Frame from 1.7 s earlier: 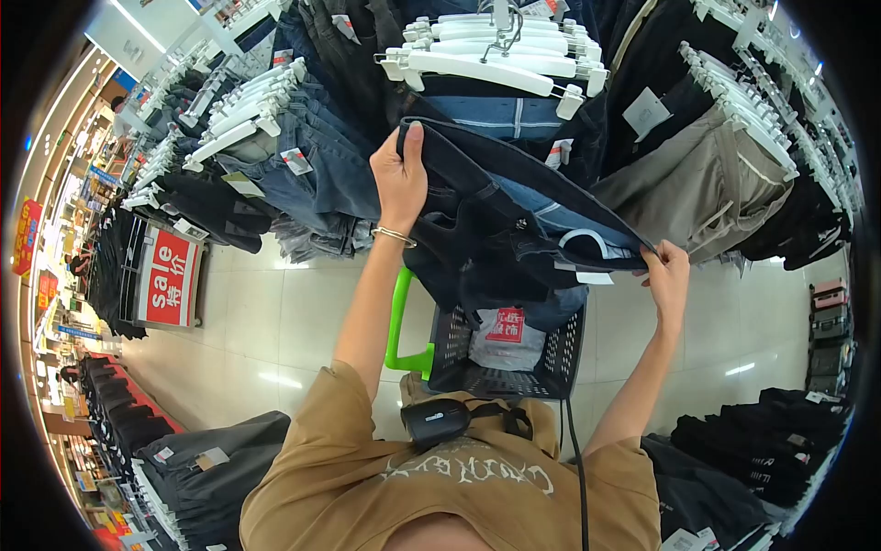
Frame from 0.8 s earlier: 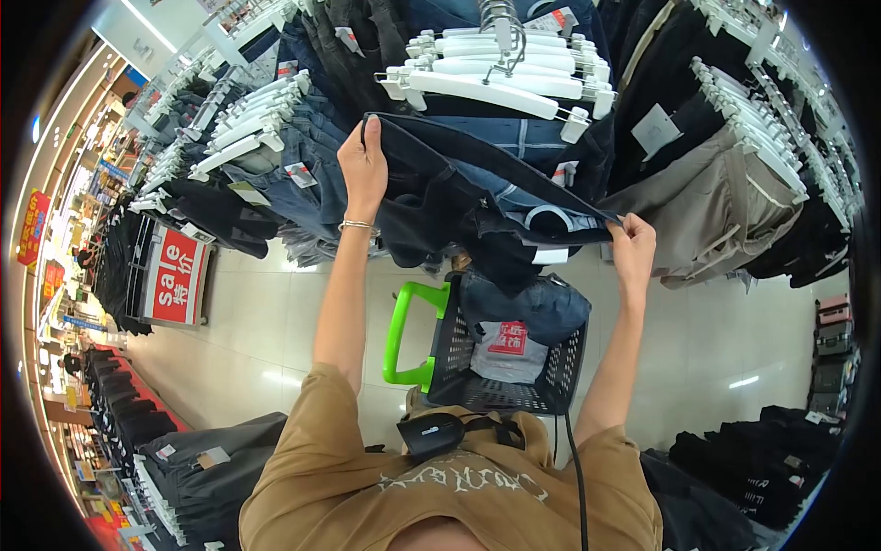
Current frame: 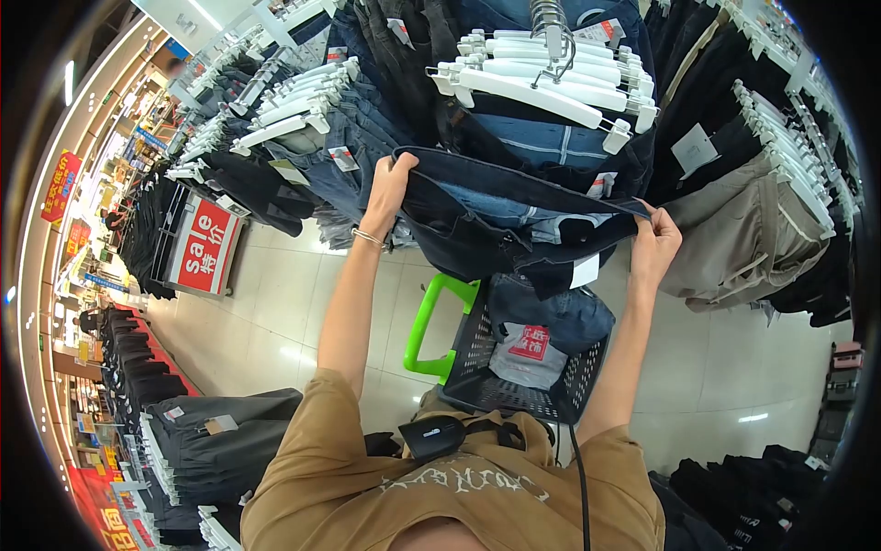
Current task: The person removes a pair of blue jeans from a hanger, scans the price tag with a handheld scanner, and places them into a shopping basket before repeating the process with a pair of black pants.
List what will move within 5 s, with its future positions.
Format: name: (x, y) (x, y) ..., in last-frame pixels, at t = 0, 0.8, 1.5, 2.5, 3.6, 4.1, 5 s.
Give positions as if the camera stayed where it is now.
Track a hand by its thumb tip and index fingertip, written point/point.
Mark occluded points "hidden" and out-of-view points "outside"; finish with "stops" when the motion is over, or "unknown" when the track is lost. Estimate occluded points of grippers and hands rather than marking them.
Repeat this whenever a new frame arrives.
dark navy denim shorts: (502, 227) (519, 236) (510, 225) (442, 205) (420, 189) (432, 190) (429, 195)
left hand: (409, 160)/(413, 168) (405, 202)/(413, 182) (450, 161)/(454, 170) (441, 137)/(446, 147) (417, 130)/(419, 132) (428, 132)/(430, 135) (418, 126)/(421, 132)
right hand: (638, 209)/(650, 236) (664, 189)/(676, 222) (625, 232)/(633, 235) (418, 65)/(443, 65) (405, 55)/(430, 80) (407, 66)/(428, 87) (407, 65)/(425, 88)

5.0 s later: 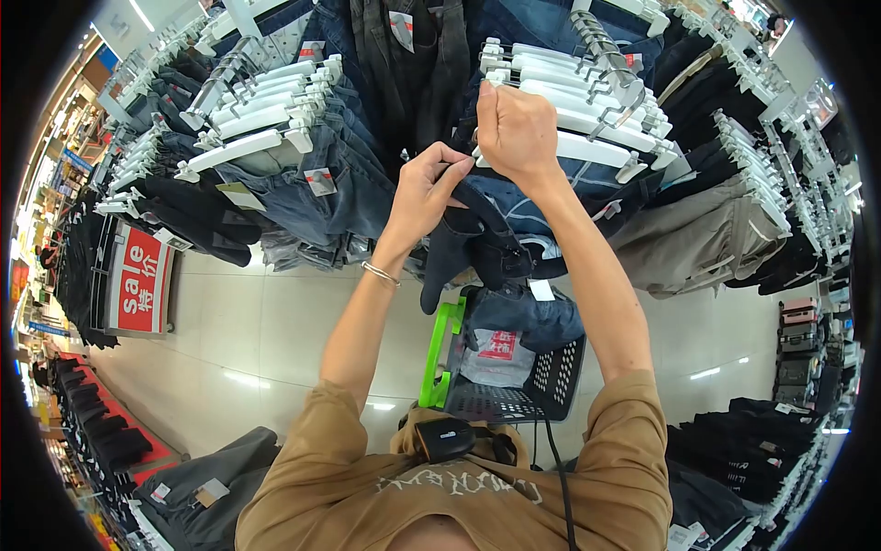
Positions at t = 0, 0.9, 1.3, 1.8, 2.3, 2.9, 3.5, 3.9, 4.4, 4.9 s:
dark navy denim shorts: (485, 245) (501, 248) (508, 259) (525, 268) (520, 261) (517, 267) (528, 260) (525, 261) (531, 262) (540, 262)
white clip hanger: (571, 146) (580, 150) (586, 156) stops
left hand: (469, 162)/(468, 167) (476, 176)/(464, 171) (482, 185)/(475, 169) (482, 204)/(472, 177) (480, 227)/(478, 185) (474, 219)/(477, 193) (480, 212)/(479, 200) (488, 219)/(485, 211) (502, 209)/(494, 204) (508, 193)/(496, 192)
right hand: (479, 88)/(489, 118) (482, 108)/(498, 130) (484, 122)/(506, 138) (481, 131)/(497, 136) (485, 132)/(502, 140) (487, 134)/(511, 141) (502, 124)/(513, 144) (502, 127)/(506, 140) (504, 129)/(513, 147) (503, 132)/(520, 150)

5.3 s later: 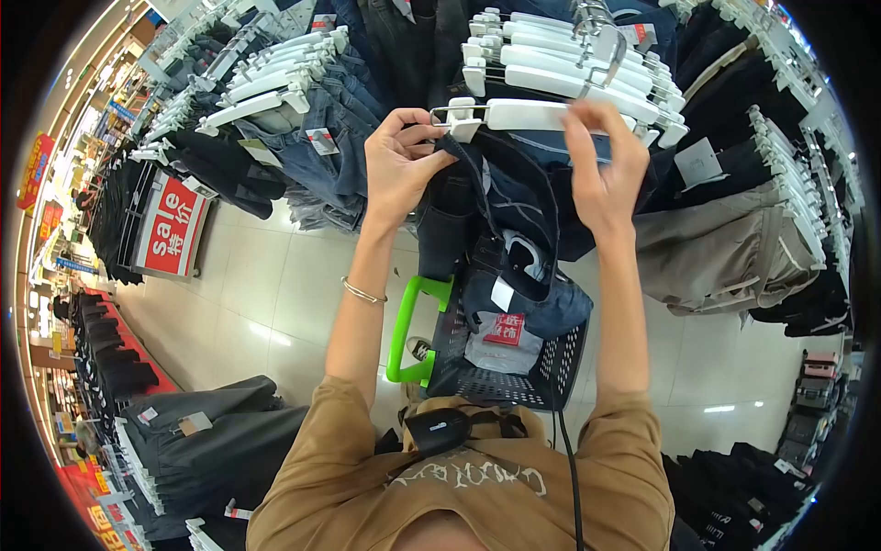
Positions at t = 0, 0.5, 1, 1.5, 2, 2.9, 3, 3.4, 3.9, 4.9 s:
dark navy denim shorts: (496, 214) (488, 216) (526, 218) (552, 213) (579, 231) (574, 225) (580, 232) (592, 242) (599, 250) (614, 252)
white clip hanger: (553, 116) (567, 120) (561, 112) (562, 110) (556, 112) (586, 119) (590, 121) (598, 127) (586, 125) (602, 129)
left hand: (457, 150)/(434, 122) (458, 162)/(457, 122) (443, 143)/(450, 112) (425, 126)/(417, 95) (628, 140)/(641, 115) (693, 172)/(688, 145) (701, 171)/(693, 148) (734, 172)/(691, 166) (715, 172)/(684, 162) (718, 172)/(694, 173)
right hand: (570, 123)/(572, 115) (536, 269)/(548, 253) (627, 198)/(629, 190) (655, 194)/(653, 192) (659, 212)/(657, 212) (656, 195)/(656, 194) (661, 200)/(662, 201) (673, 218)/(671, 224) (675, 231)/(671, 224) (686, 232)/(687, 224)

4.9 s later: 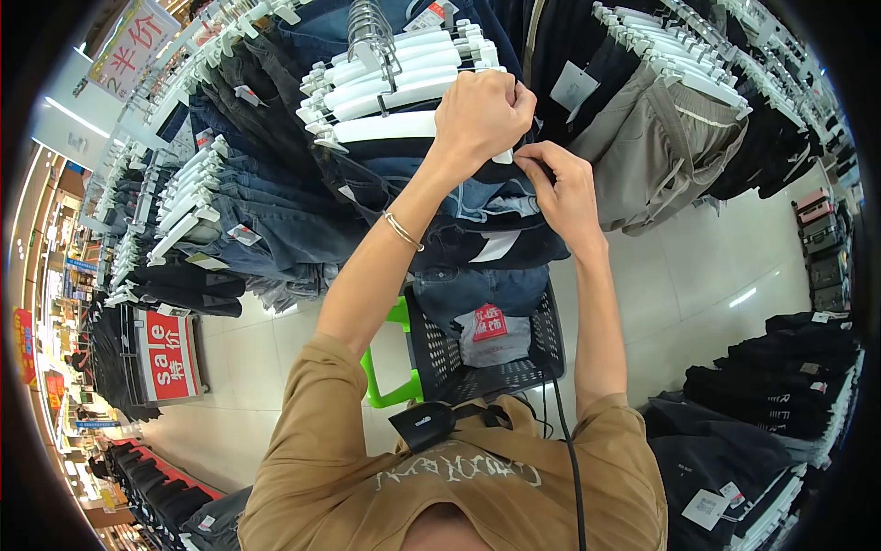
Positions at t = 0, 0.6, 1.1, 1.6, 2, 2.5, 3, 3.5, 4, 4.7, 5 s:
dark navy denim shorts: (461, 218) (457, 221) (459, 216) (462, 218) (466, 222) (459, 220) (462, 222) (468, 213) (447, 190) stops
left hand: (524, 90)/(506, 105) (523, 89)/(501, 107) (537, 88)/(503, 107) (555, 68)/(511, 95) (546, 64)/(509, 89) (525, 55)/(508, 92) (521, 60)/(503, 94) (499, 80)/(481, 69) (351, 311)/(327, 301) (373, 337)/(375, 339) (371, 338)/(372, 346)
right hand: (525, 161)/(522, 154) (522, 147)/(524, 143) (531, 162)/(531, 153) (525, 156)/(524, 148) (523, 159)/(522, 150) (523, 161)/(522, 153) (509, 153)/(505, 145) (529, 151)/(528, 134) (548, 221)/(569, 193) (481, 360)/(480, 354) (473, 384)/(473, 382)

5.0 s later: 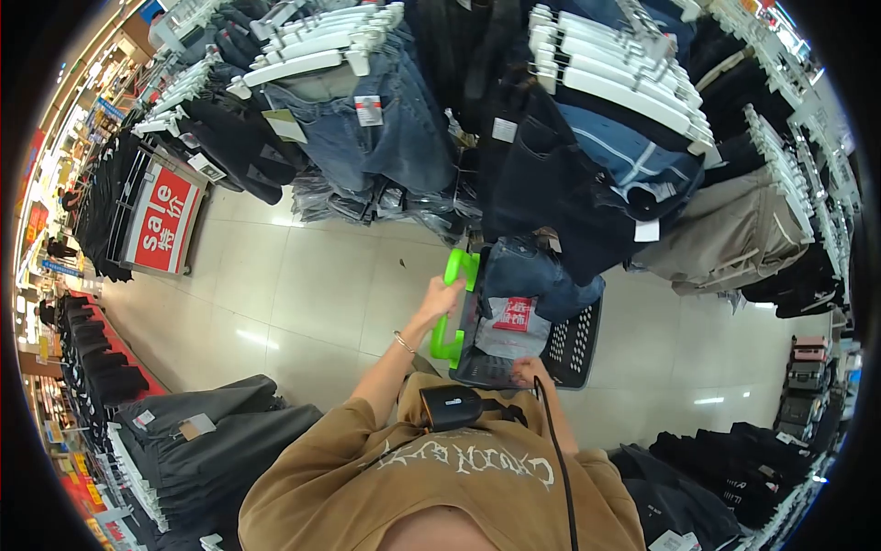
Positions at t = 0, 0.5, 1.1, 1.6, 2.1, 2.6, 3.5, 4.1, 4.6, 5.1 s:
black shopping basket with green handle: (523, 324) (481, 320) (436, 314) (429, 316) (397, 312) (350, 298) (332, 297) (317, 294) (310, 292) (317, 285)
left hand: (463, 279)/(458, 288) (426, 273)/(418, 282) (359, 257)/(357, 268) (345, 259)/(342, 264) (323, 256)/(324, 256) (282, 249)/(287, 247) (268, 247)/(271, 244) (251, 245)/(252, 246) (248, 243)/(248, 243) (249, 245)/(246, 240)
right hand: (512, 366)/(511, 364) (454, 390)/(452, 387) (438, 394)/(439, 392) (448, 388)/(448, 390) (425, 378)/(427, 380) (378, 381)/(381, 381) (365, 377)/(371, 378) (364, 376)/(368, 377) (366, 373)/(368, 374) (369, 372)/(375, 374)

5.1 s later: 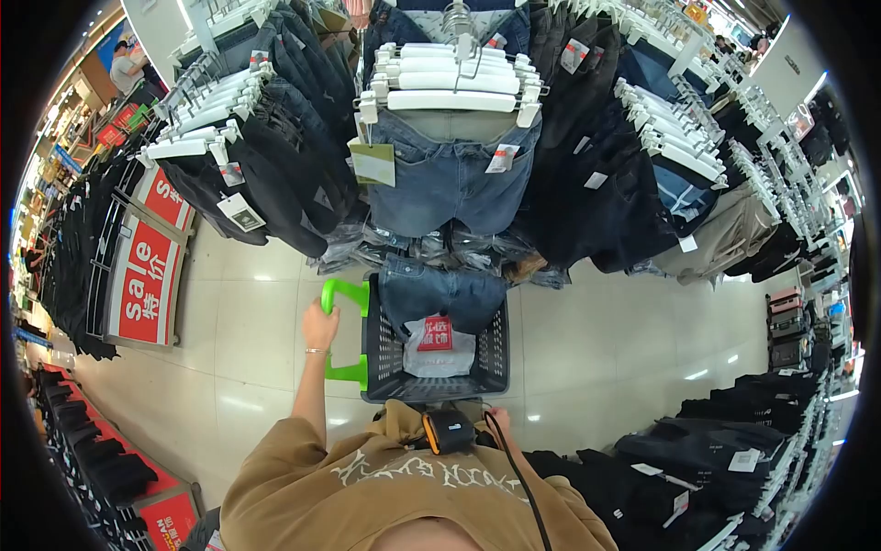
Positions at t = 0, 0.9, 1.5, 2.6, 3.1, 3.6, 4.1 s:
black shopping basket with green handle: (435, 339) (449, 323) (436, 314) stops
blue denim shorts: (442, 296) (442, 296) (438, 289) (462, 282) (443, 324) (451, 350) (478, 292)
left hand: (336, 307)/(325, 301) (341, 280)/(330, 264) (387, 243)/(374, 238) (416, 280)/(419, 274) (438, 318)/(446, 310) (432, 340)/(443, 328) (381, 262)/(380, 246)
right hand: (481, 412)/(483, 412) (493, 404)/(492, 405) (485, 423)/(486, 430) (489, 414)/(489, 417) (506, 361)/(511, 347) (471, 361)/(471, 324) (549, 316)/(556, 295)

